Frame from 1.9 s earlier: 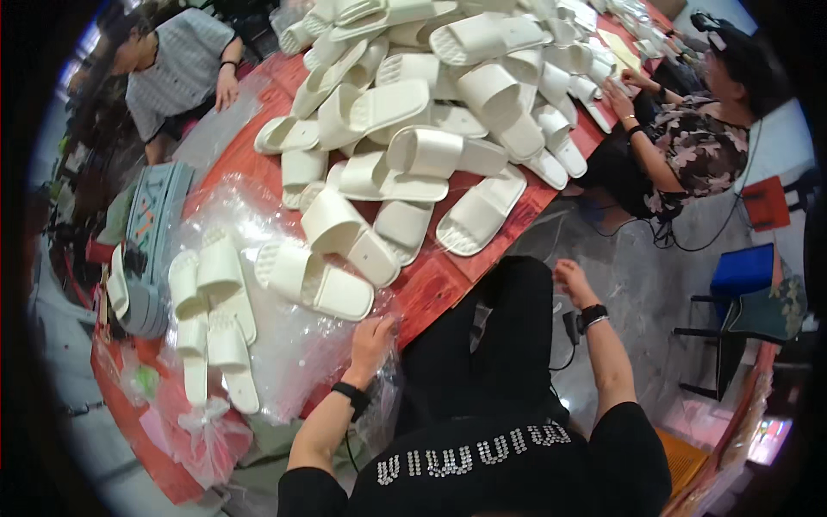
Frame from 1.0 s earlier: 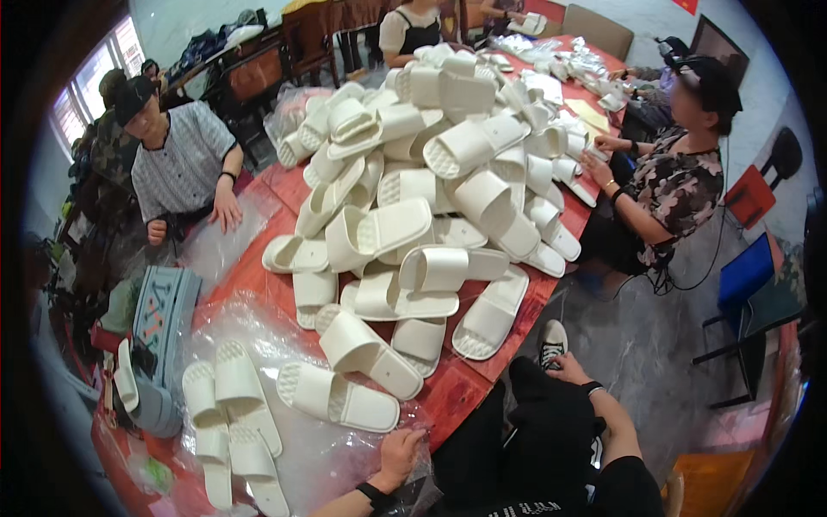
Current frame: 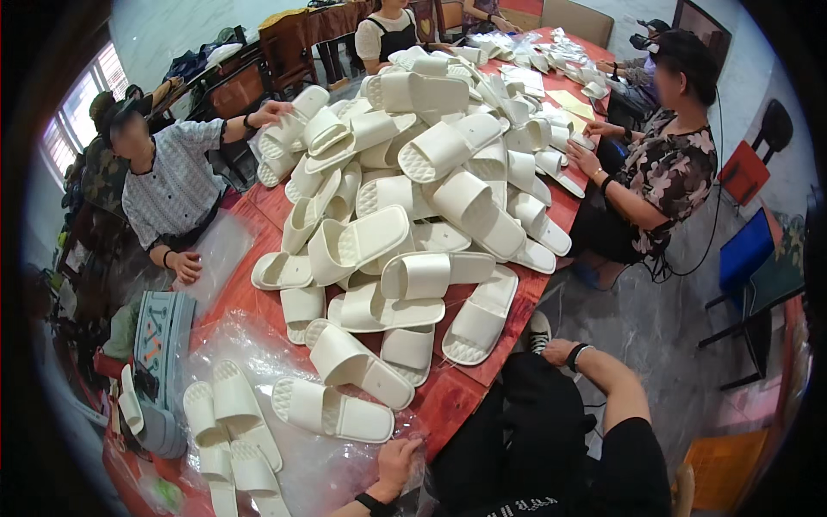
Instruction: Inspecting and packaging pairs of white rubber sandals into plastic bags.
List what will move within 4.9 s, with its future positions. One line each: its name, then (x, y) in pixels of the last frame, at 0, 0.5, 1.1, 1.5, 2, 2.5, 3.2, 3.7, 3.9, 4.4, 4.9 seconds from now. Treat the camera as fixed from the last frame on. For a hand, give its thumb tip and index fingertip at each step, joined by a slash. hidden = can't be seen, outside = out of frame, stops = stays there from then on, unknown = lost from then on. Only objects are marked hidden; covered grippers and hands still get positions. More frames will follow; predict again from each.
left hand: (417, 454)/(417, 443) (413, 455)/(417, 443) (411, 453)/(414, 441) (417, 454)/(416, 441) (419, 451)/(418, 439) (420, 455)/(419, 447) (421, 460)/(422, 446) (414, 454)/(418, 444) (414, 459)/(417, 449) (410, 465)/(414, 453) (408, 478)/(412, 464)
right hand: (545, 360)/(547, 360) (554, 367)/(557, 372) (548, 379)/(549, 386) (523, 379)/(525, 386) (502, 391)/(505, 384) (531, 401)/(543, 393) (502, 410)/(499, 411) (514, 414)/(517, 409) (516, 418)/(518, 416) (515, 422)/(516, 428) (503, 434)/(512, 439)

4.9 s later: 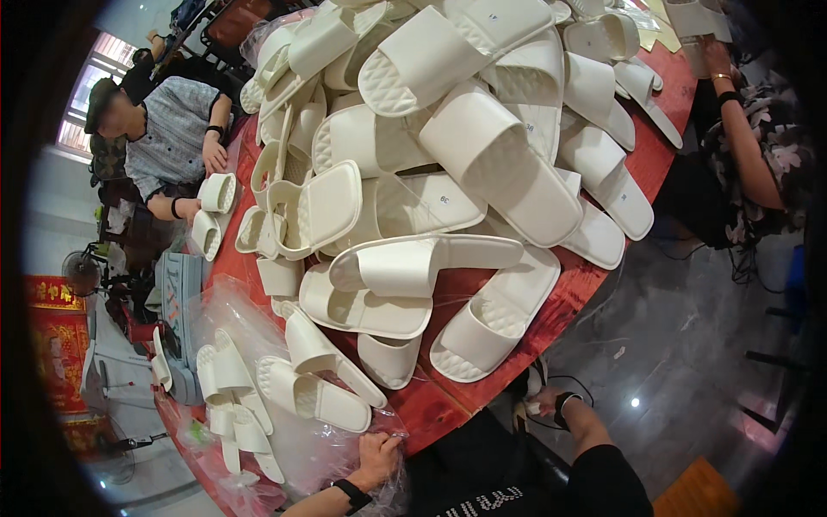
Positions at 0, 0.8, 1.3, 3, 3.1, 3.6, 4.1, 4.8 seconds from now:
clear plastic bag: (388, 468) (396, 468) (395, 465) (400, 477) (400, 483) (387, 498) (413, 485) (432, 480)
left hand: (395, 450)/(400, 440) (407, 446)/(409, 436) (409, 449)/(411, 437) (405, 436)/(407, 427) (403, 440)/(403, 432) (409, 453)/(410, 442) (364, 433)/(347, 420) (323, 434)/(322, 424)
right hand: (529, 401)/(537, 407) (539, 404)/(541, 392) (546, 382)/(545, 369) (582, 350)/(575, 342) (576, 365)/(568, 354) (411, 505)/(403, 475) (443, 490)/(462, 483) (486, 468)/(480, 455)

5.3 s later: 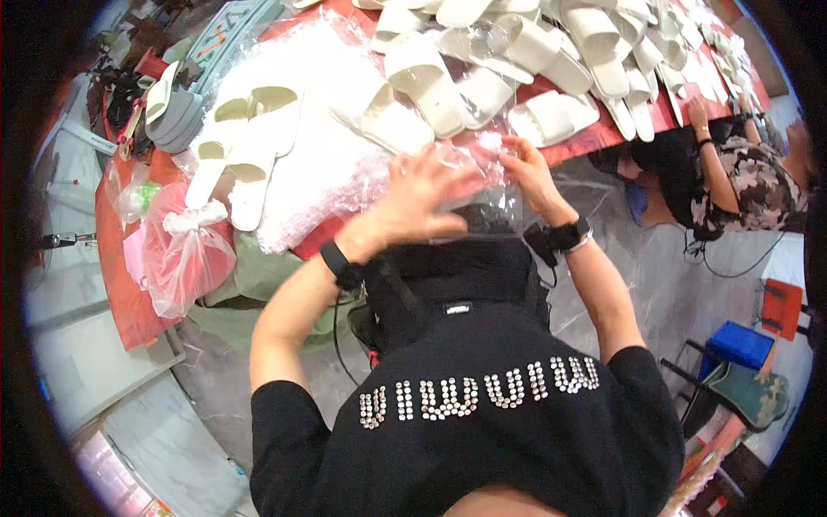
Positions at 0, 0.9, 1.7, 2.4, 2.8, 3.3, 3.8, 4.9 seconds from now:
clear plastic bag: (472, 149) (512, 172) (502, 179) (472, 197) (472, 212) (520, 177) (507, 187) (501, 205)
pair of white rubber sandals: (406, 101) (394, 97) (394, 97) (329, 137) (320, 157) (373, 161) (370, 164) (367, 144)
left hand: (454, 212)/(471, 162) (425, 131)/(426, 127) (385, 81)/(385, 90) (304, 150)/(303, 144) (305, 175)/(313, 152) (346, 174)/(376, 155) (343, 167)/(376, 151) (356, 139)/(354, 137)
right hand: (502, 157)/(501, 141) (575, 223)/(570, 203) (566, 246)/(550, 229) (553, 226)/(531, 207) (540, 215)/(524, 201) (562, 196)/(551, 163) (549, 205)/(534, 182) (547, 220)/(532, 199)

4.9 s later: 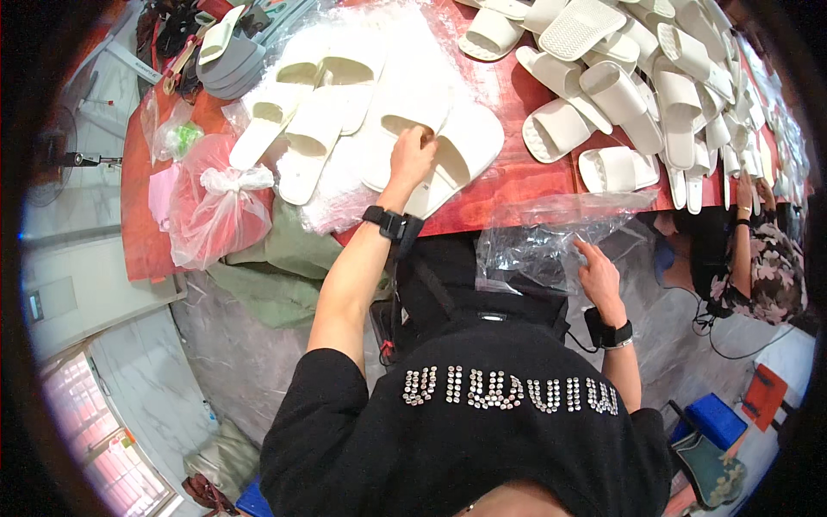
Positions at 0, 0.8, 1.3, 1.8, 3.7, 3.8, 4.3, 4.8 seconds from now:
clear plastic bag: (549, 239) (548, 236) (551, 239) (544, 240) (609, 245) (608, 240) (597, 251) (602, 259)
pair of white rubber sandals: (435, 142) (429, 152) (429, 152) (435, 149) (429, 125) stops
white rubber sandal: (557, 131) (557, 131) (557, 131) (557, 131) (557, 131) (552, 132) (531, 159) (525, 156)
white rubber sandal: (619, 169) (619, 169) (619, 169) (619, 169) (622, 175) (614, 178) (521, 213) (543, 207)
left hand: (429, 136)/(426, 133) (380, 150)/(375, 147) (375, 152)/(370, 149) (439, 168)/(429, 149) (540, 132)/(538, 136) (537, 133)/(536, 137) (483, 164)/(482, 168) (480, 174)/(480, 179)
right hand: (588, 266)/(579, 242) (585, 267)/(575, 244) (584, 269)/(574, 245) (581, 268)/(572, 246) (604, 189)/(602, 183) (597, 188)/(591, 185) (516, 234)/(513, 229) (531, 235)/(530, 240)

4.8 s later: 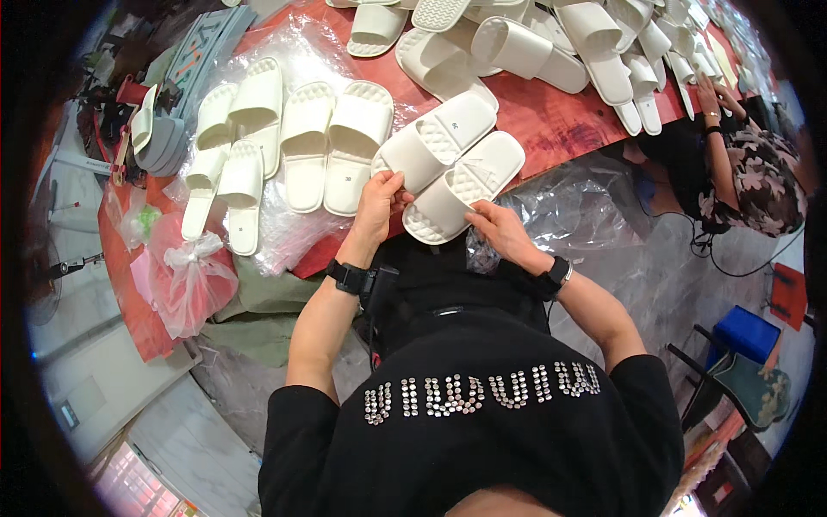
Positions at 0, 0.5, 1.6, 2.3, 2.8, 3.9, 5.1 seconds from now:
clear plastic bag: (556, 217) (551, 216) (512, 243) (509, 241) (519, 239) (502, 253) (545, 239)
white rubber sandal: (435, 140) (458, 120) (488, 142) (492, 145) (474, 140) (477, 152) (505, 161)
white rubber sandal: (463, 187) (458, 179) (445, 175) (437, 171) (406, 156) (432, 158) (486, 152)
left hand: (400, 173)/(404, 177) (403, 143)/(397, 128) (405, 144)/(399, 126) (445, 208)/(454, 204) (431, 210)/(424, 185) (444, 198)/(437, 176) (483, 224)/(454, 166)
right hand: (470, 215)/(473, 220) (462, 202)/(459, 183) (511, 197)/(515, 208) (517, 199)/(514, 207) (504, 206)/(502, 210) (493, 213)/(495, 225) (505, 167)/(466, 165)

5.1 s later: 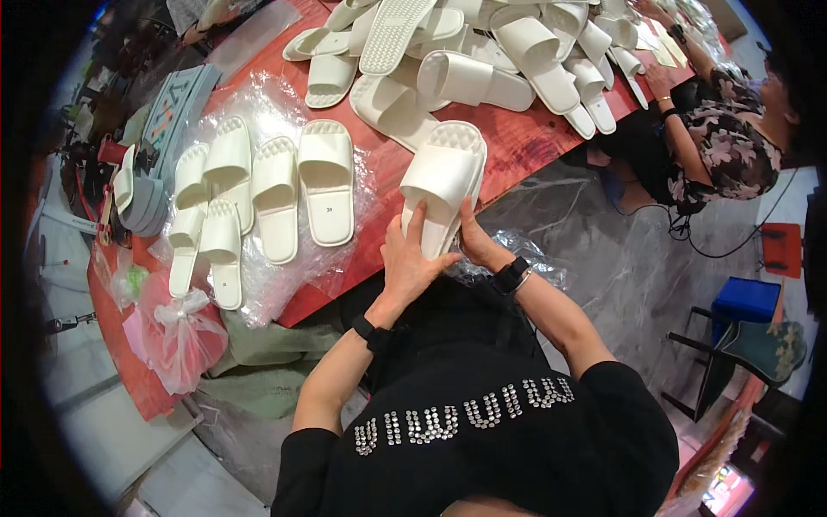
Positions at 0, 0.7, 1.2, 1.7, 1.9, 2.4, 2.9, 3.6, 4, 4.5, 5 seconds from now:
clear plastic bag: (514, 258) (514, 264) (524, 267) (514, 257) (512, 249) (504, 254) (501, 259) (489, 269) (492, 262) (492, 264) (498, 259)
white rubber sandal: (463, 191) (456, 204) (449, 205) (442, 234) (429, 257) (416, 258) (387, 252) stops
white rubber sandal: (441, 186) (436, 198) (439, 202) (421, 238) (409, 264) (402, 262) (381, 246) (388, 241) (391, 232) (390, 233) (387, 241)
left hand: (452, 255)/(416, 204) (439, 269)/(415, 220) (423, 221)/(412, 191) (368, 256)/(374, 247) (375, 221)/(384, 207) (373, 209)/(379, 210) (318, 196)/(329, 203) (322, 197)/(330, 201) (323, 196)/(329, 194) (326, 192)/(333, 181) (335, 193)/(334, 188)
right hand: (464, 196)/(428, 201) (446, 235)/(427, 213) (450, 197)/(431, 197) (436, 272)/(424, 243) (435, 291)/(418, 260) (440, 284)/(419, 268) (434, 284)/(425, 273) (445, 252)/(426, 254) (449, 240)/(429, 241) (440, 271)/(427, 257) (430, 284)/(422, 275)

